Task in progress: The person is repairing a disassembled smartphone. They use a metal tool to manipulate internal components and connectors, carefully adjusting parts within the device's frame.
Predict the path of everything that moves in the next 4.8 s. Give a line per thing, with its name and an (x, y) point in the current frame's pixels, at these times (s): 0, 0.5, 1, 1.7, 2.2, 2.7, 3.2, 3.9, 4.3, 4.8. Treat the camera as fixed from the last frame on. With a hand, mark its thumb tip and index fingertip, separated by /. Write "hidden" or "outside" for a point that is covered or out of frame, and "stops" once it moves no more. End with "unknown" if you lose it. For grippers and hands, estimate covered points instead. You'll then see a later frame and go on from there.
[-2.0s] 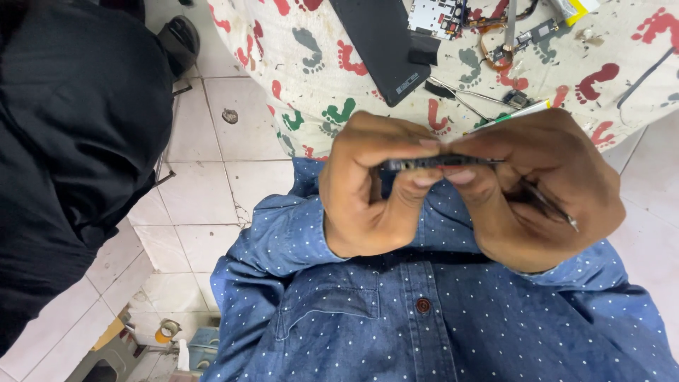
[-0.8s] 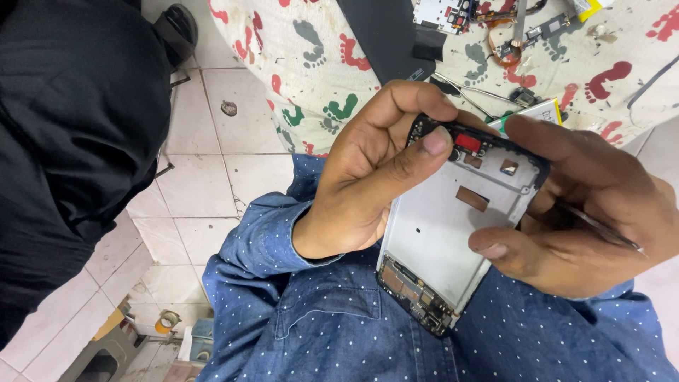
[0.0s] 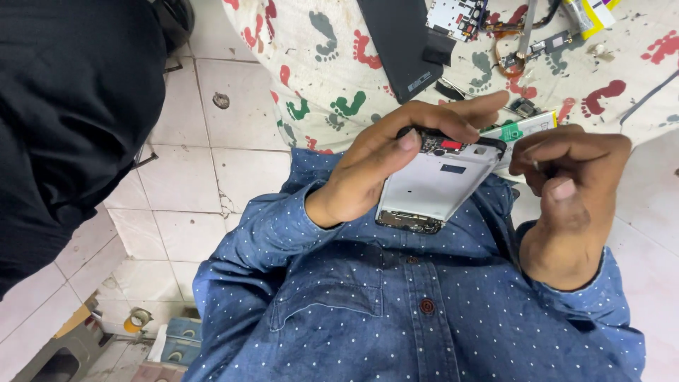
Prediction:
opened smartphone frame: (433, 183) (420, 189) (421, 194) (411, 206) (356, 181) (399, 142) (399, 146) (391, 132) (400, 168) (400, 170)
metal scalpel tool: (534, 164) (447, 164) (442, 176) (447, 154) (574, 95) (418, 161) (411, 159) (475, 128) (462, 218) (462, 217)
left hand: (409, 137)/(458, 145) (386, 157)/(440, 147) (392, 172)/(443, 153) (397, 157)/(459, 135) (380, 76)/(414, 141) (370, 211)/(434, 112) (374, 218)/(431, 117) (360, 182)/(442, 90) (377, 232)/(456, 102) (380, 241)/(456, 104)
right hand: (544, 180)/(544, 157) (444, 189)/(467, 166) (443, 188)/(461, 161) (451, 179)/(460, 170) (438, 149)/(432, 133) (441, 171)/(439, 146) (430, 172)/(433, 151) (461, 140)/(461, 116) (441, 181)/(435, 155) (437, 183)/(435, 159)

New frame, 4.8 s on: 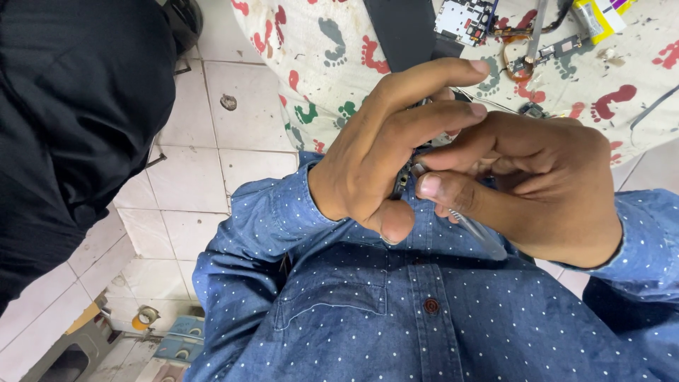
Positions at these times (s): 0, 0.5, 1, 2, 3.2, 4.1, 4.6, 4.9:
opened smartphone frame: (405, 172) (415, 145) (395, 164) (401, 179) (412, 156) (401, 184) (400, 185) (408, 175)
metal scalpel tool: (465, 220) (541, 112) (479, 207) (412, 174) hidden (414, 170) (412, 174) (490, 178)
left hand: (384, 240)/(459, 110) (396, 167)/(471, 62) (382, 229)/(453, 66) (382, 252)/(460, 98) (388, 201)/(470, 77) (382, 262)/(472, 98) (383, 263)/(473, 103) (388, 248)/(474, 75)
right hand: (440, 186)/(439, 163) (443, 160)/(438, 148) (446, 166)/(440, 139) (440, 194)/(430, 168) (422, 164)/(439, 156) (440, 188)/(433, 164) (439, 192)/(439, 163) (421, 179)/(443, 162)

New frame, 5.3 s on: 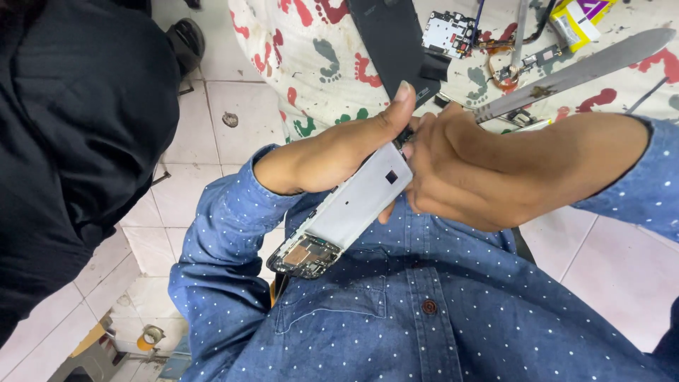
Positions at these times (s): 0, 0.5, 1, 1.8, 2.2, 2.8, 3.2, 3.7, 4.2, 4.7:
opened smartphone frame: (348, 207) (384, 180) (382, 191) (389, 190) (392, 162) (399, 167) (402, 152) (357, 141) (360, 149) (401, 183)
metal scalpel tool: (541, 90) (400, 170) (460, 172) (588, 81) hidden hidden hidden hidden hidden hidden
left hand: (405, 81)/(433, 155) (377, 253)/(431, 87) (373, 264)/(432, 104) (336, 154)/(460, 72) (351, 202)/(446, 31) (402, 225)/(418, 57) (374, 197)/(436, 37) (266, 98)/(366, 13) (274, 83)/(383, 31) (363, 91)/(425, 126)
right hand: (429, 156)/(442, 129) (426, 187)/(417, 164) (415, 195)/(413, 174) (427, 158)/(443, 147) (420, 152)/(422, 123) (410, 156)/(425, 149) (401, 152)/(425, 148) (444, 97)/(457, 85) (533, 58)/(525, 67) (464, 157)/(473, 146)

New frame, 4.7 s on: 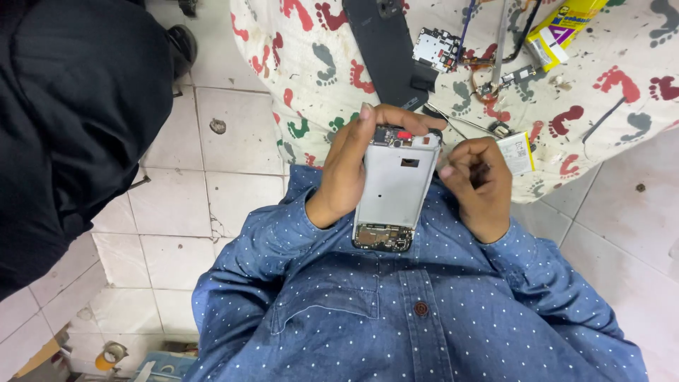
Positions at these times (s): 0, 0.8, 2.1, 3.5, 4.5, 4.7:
opened smartphone frame: (396, 189) (404, 192) (419, 205) stops
metal scalpel tool: hidden (580, 122) (514, 207) (542, 156) (549, 163) (556, 166)
left hand: (363, 103)/(418, 137) (378, 143)/(439, 113) (408, 181)/(419, 164) (392, 170)/(409, 162) (394, 178)/(410, 164) (405, 186)/(414, 164)
right hand: (453, 167)/(460, 158) (446, 161)/(446, 138) (443, 186)/(461, 168) (450, 183)/(441, 172) (441, 185)/(436, 171) (448, 184)/(441, 172)

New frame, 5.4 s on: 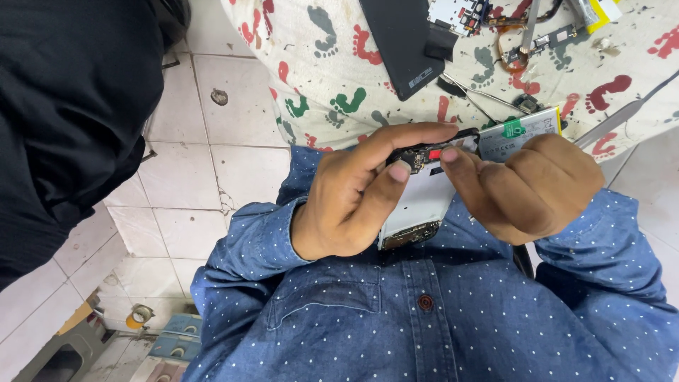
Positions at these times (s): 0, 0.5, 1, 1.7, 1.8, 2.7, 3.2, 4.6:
opened smartphone frame: (424, 191) (427, 193) (434, 200) (453, 209) (451, 214) (466, 218) (471, 219) (458, 229)
metal scalpel tool: (596, 132) (603, 146) (601, 153) (560, 211) (551, 208) (528, 222) (526, 233) (555, 227)
left hand: (396, 164)/(430, 136) (405, 164)/(438, 140) (419, 175)/(444, 140) (438, 208)/(453, 152) (438, 214)/(449, 151) (438, 219)/(452, 194) (436, 216)/(459, 190) (445, 184)/(459, 159)
right hand: (466, 152)/(451, 151) (475, 153)/(452, 149) (479, 157)/(453, 155) (475, 203)/(497, 151) (472, 210)/(489, 157) (464, 223)/(466, 200) (463, 219)/(472, 196) (464, 217)/(492, 159)

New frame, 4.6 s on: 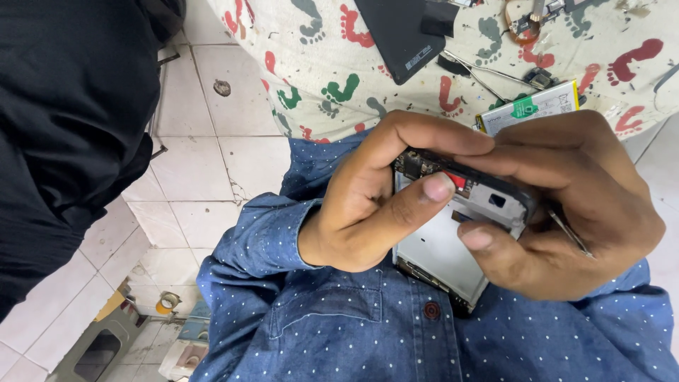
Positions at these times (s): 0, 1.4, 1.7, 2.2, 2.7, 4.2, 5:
opened smartphone frame: (454, 231) (442, 223) (442, 223) (443, 222) (459, 206) (463, 180) (473, 193)
metal scalpel tool: (568, 229) (570, 174) (598, 169) (598, 168) (567, 211) (573, 208) (573, 226)
left hand: (437, 183)/(454, 152) (458, 164)/(473, 148) (457, 155)/(480, 146) (462, 159)/(484, 138) (475, 188)/(474, 130) (443, 188)/(447, 151) (448, 196)/(448, 171)
right hand: (463, 216)/(494, 149) (481, 156)/(497, 149) (504, 155)/(505, 150) (496, 157)/(498, 147) (499, 167)/(495, 161) (492, 166)/(507, 154) (477, 191)/(499, 167)

